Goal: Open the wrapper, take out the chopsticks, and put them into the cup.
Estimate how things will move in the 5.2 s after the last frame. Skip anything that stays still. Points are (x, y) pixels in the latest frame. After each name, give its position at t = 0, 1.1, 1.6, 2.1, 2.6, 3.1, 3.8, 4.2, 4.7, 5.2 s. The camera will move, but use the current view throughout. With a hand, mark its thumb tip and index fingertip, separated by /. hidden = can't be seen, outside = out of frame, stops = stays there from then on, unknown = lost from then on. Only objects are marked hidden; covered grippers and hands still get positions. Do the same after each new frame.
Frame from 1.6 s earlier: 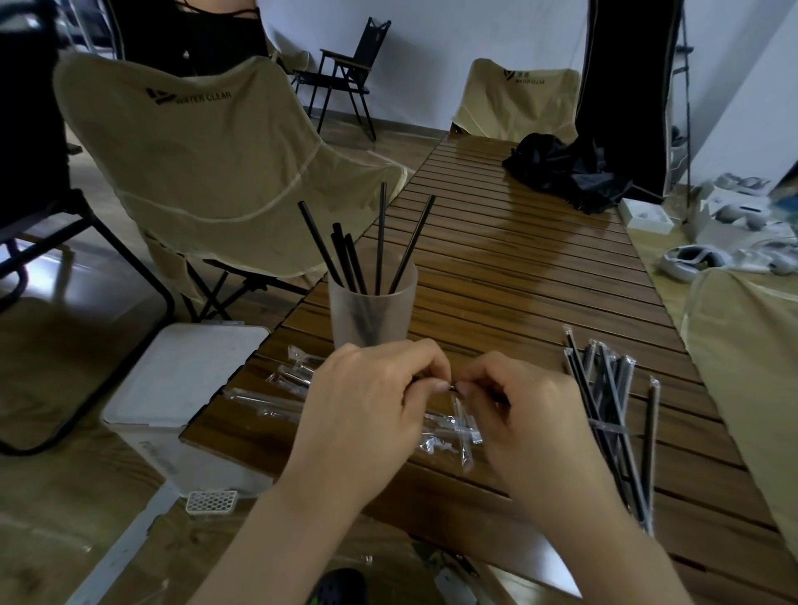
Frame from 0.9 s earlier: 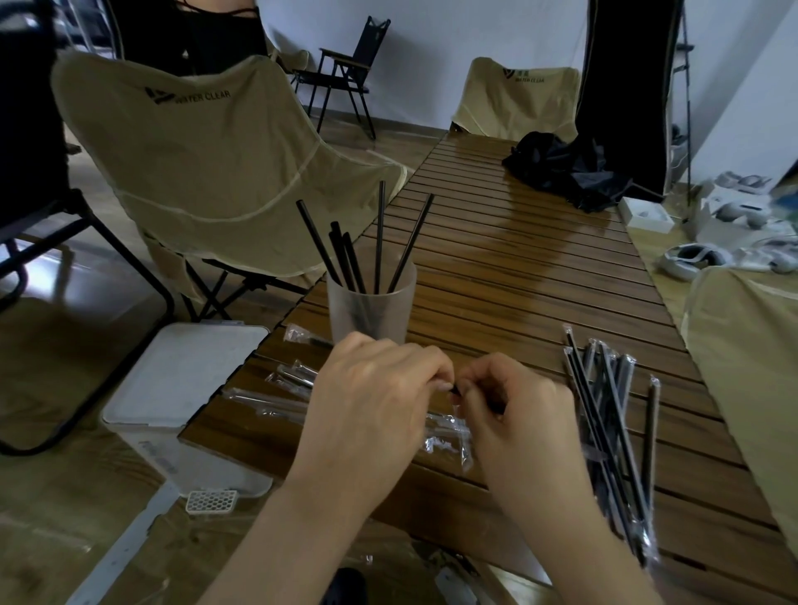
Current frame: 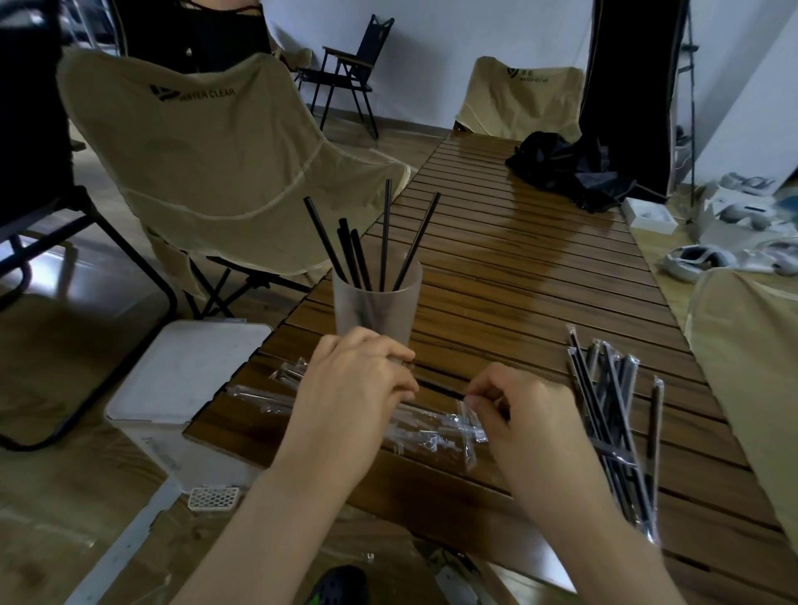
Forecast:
black chopstick: (439, 389) (434, 397) (433, 401) (441, 395) (441, 398) (420, 404) (399, 386) (383, 394) (385, 392) (392, 397)
clear plastic wrapper: (439, 389) (434, 397) (433, 401) (441, 395) (441, 398) (425, 404) (424, 382) (417, 394) (419, 392) (430, 404)
left hand: (418, 392)/(424, 390) (428, 380)/(436, 383) (431, 381)/(442, 378) (436, 380)/(444, 383) (429, 379)/(432, 411) (413, 379)/(418, 400) (391, 374)/(393, 386) (374, 385)/(376, 383) (375, 380)/(377, 376) (386, 381)/(392, 378)
right hand: (466, 393)/(460, 394) (453, 400)/(444, 401) (458, 407)/(445, 410) (473, 406)/(457, 402) (478, 403)/(458, 398) (451, 399)/(442, 399) (458, 403)/(451, 399) (456, 416)/(455, 420) (465, 420)/(454, 429) (441, 425)/(440, 400)

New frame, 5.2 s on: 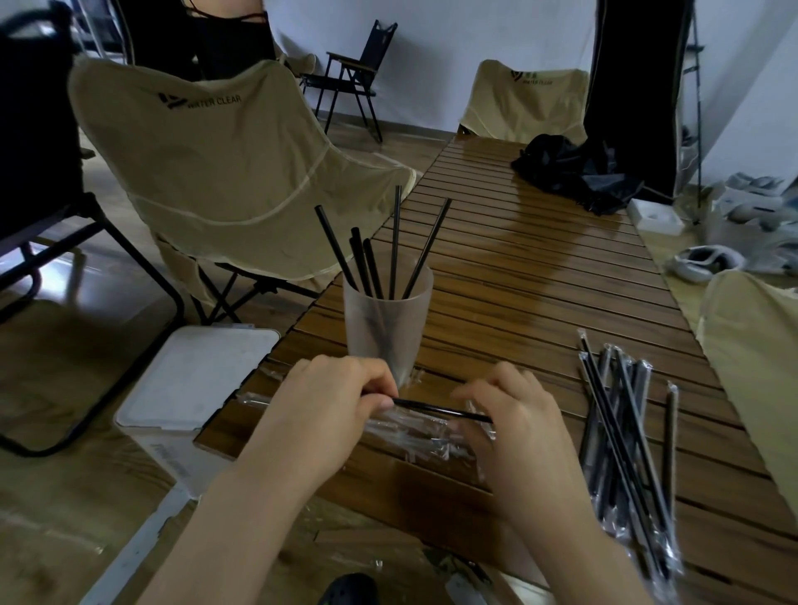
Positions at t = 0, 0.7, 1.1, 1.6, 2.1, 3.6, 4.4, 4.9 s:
black chopstick: (404, 404) (345, 387) (313, 363) (398, 379) (494, 365) (443, 297) hidden hidden
clear plastic wrapper: (443, 412) (471, 412) (463, 411) (472, 430) (482, 449) (482, 449) (482, 449) hidden
left hand: (397, 389)/(403, 385) (314, 367)/(321, 364) (295, 348)/(299, 348) (372, 370)/(377, 371) (388, 373)/(391, 368) (413, 358)/(386, 302) (449, 391)/(425, 391) (543, 424)/(538, 420)
right hand: (453, 433)/(452, 407) (487, 421)/(479, 421) (479, 442)/(470, 421) (460, 387)/(446, 372) (472, 375)/(462, 363) (423, 322)/(462, 265) (596, 440)/(607, 426) (628, 426)/(621, 413)

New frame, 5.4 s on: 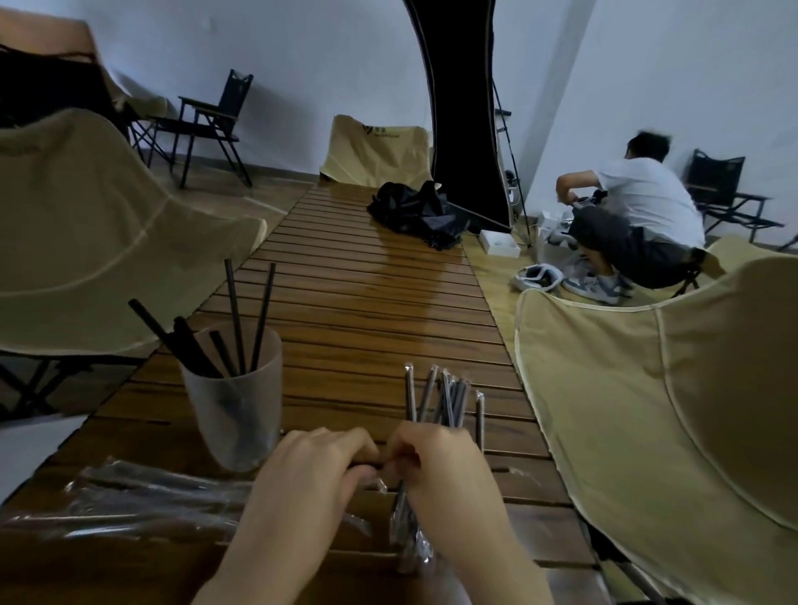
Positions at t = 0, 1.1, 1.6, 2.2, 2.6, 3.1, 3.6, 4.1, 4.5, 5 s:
black chopstick: (379, 462) (330, 450) (328, 440) (326, 437) (313, 449) (317, 458) (310, 452) (319, 453) (319, 451) (307, 449)
clear plastic wrapper: (379, 462) (330, 450) (328, 440) (326, 437) (313, 449) (317, 458) (310, 452) (319, 453) (319, 451) (307, 449)
left hand: (393, 460)/(402, 446) (328, 442)/(319, 450) (320, 442)/(325, 441) (306, 453)/(307, 449) (306, 466)/(305, 463) (313, 451)/(319, 441) (309, 449)/(313, 442) (314, 440)/(325, 433) (309, 439)/(322, 441) (300, 440)/(310, 433)
right hand: (388, 454)/(376, 454) (352, 438)/(337, 444) (353, 435)/(331, 440) (350, 435)/(344, 446) (342, 444)/(326, 451) (338, 447)/(322, 455) (317, 444)/(311, 447) (338, 439)/(325, 449) (339, 441)/(323, 449) (323, 437)/(311, 444)

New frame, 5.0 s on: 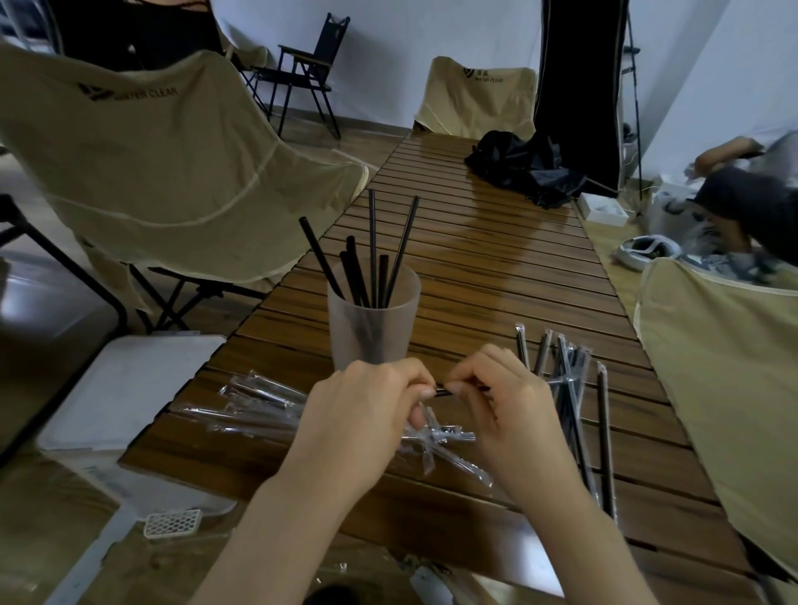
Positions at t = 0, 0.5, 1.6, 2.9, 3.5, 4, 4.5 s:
black chopstick: (441, 392) (437, 397) (404, 406) (366, 380) (422, 357) (507, 328) (573, 308)
clear plastic wrapper: (441, 392) (437, 397) (403, 406) (222, 390) (237, 388) (366, 375) (391, 371)
left hand: (438, 381)/(444, 376) (438, 383)/(437, 382) (394, 396)/(399, 392) (359, 380)/(372, 382) (366, 374)/(382, 372) (368, 383)/(383, 384) (391, 391)/(395, 383)
right hand: (456, 382)/(447, 387) (454, 381)/(446, 390) (445, 420)/(437, 407) (414, 402)/(416, 382) (477, 346)/(465, 334) (512, 322)/(490, 322) (578, 297)/(553, 303)

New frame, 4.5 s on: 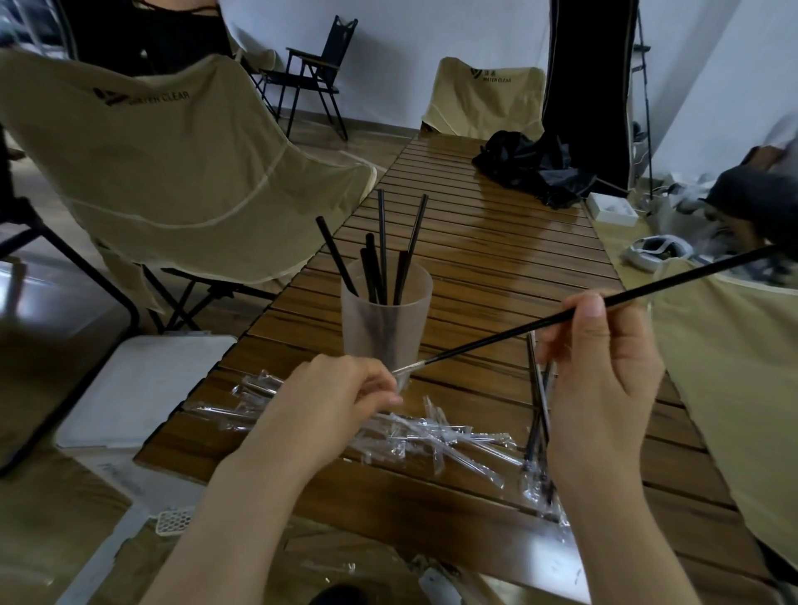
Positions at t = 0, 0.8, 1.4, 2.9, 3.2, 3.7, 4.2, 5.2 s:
black chopstick: (586, 308) (601, 280) (417, 286) (417, 286) (417, 286) (417, 286) hidden hidden
clear plastic wrapper: (401, 372) (391, 415) hidden hidden hidden hidden hidden hidden
black chopstick in clear wrapper: hidden hidden hidden (556, 413) (565, 374) (510, 342) (503, 366) (521, 401)
left hand: (402, 391)/(406, 383) (403, 396)/(400, 378) (400, 375)/(395, 378) (452, 396)/(438, 397) (461, 398)/(449, 395) (506, 397)/(491, 396) (486, 380)/(498, 350) (514, 419)/(518, 386)
right hand: (592, 297)/(567, 303) (572, 278)/(546, 268) (444, 322)/(453, 270) (553, 419)/(575, 426) (579, 389)/(582, 381) (527, 366)/(527, 356) (523, 383)/(532, 389) (551, 438)/(560, 431)

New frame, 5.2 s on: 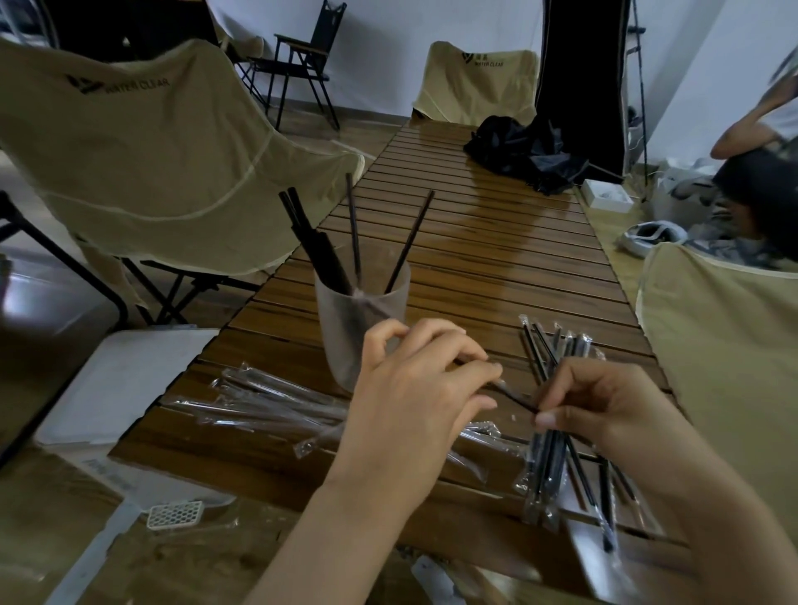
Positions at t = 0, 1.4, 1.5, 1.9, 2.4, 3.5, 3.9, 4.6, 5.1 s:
black chopstick in clear wrapper: (501, 389) (415, 381) (416, 379) (395, 384) (387, 396) (394, 392) (410, 386) (405, 386) (364, 378)
left hand: (493, 407)/(498, 373) (415, 366)/(413, 371) (420, 371)/(414, 372) (386, 382)/(386, 375) (383, 389)/(385, 382) (394, 387)/(400, 377) (410, 371)/(411, 375) (403, 368)/(402, 382) (359, 361)/(361, 366)
right hand: (533, 426)/(541, 418) (449, 383)/(440, 386) (454, 383)/(446, 386) (461, 394)/(462, 395) (424, 412)/(418, 379) (423, 391)/(410, 398) (432, 381)/(422, 389) (444, 371)/(436, 376) (466, 375)/(455, 374)

